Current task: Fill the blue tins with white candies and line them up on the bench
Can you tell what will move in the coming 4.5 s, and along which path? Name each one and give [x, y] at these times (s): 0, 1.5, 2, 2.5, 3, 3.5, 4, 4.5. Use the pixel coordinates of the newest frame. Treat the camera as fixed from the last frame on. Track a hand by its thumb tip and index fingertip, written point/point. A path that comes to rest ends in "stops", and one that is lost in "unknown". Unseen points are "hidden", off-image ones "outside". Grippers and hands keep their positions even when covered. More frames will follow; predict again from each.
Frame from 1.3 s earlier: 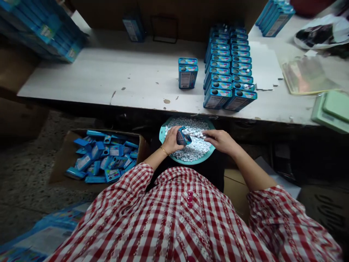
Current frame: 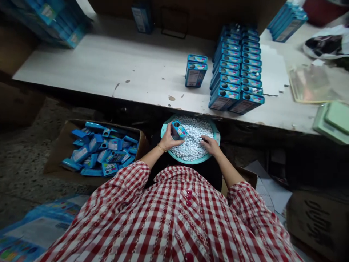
blue candy tin: [178, 130] [182, 132] [183, 134] [183, 134] [183, 133] [180, 133] stops
narrow metal scoop: [201, 140] [196, 140] [202, 134] [198, 131] [196, 138] [201, 136] [194, 133] [199, 144]
left hand: [184, 142]/[175, 122] [186, 143]/[181, 125] [183, 143]/[182, 125] [183, 144]/[185, 125] [186, 144]/[182, 125] [181, 143]/[178, 124] [182, 144]/[184, 126] [182, 145]/[181, 127]
right hand: [201, 142]/[199, 137] [197, 142]/[196, 138] [208, 139]/[204, 133] [209, 137]/[208, 135] [196, 142]/[195, 137] [205, 140]/[202, 134] [202, 137]/[201, 135] [205, 147]/[202, 143]

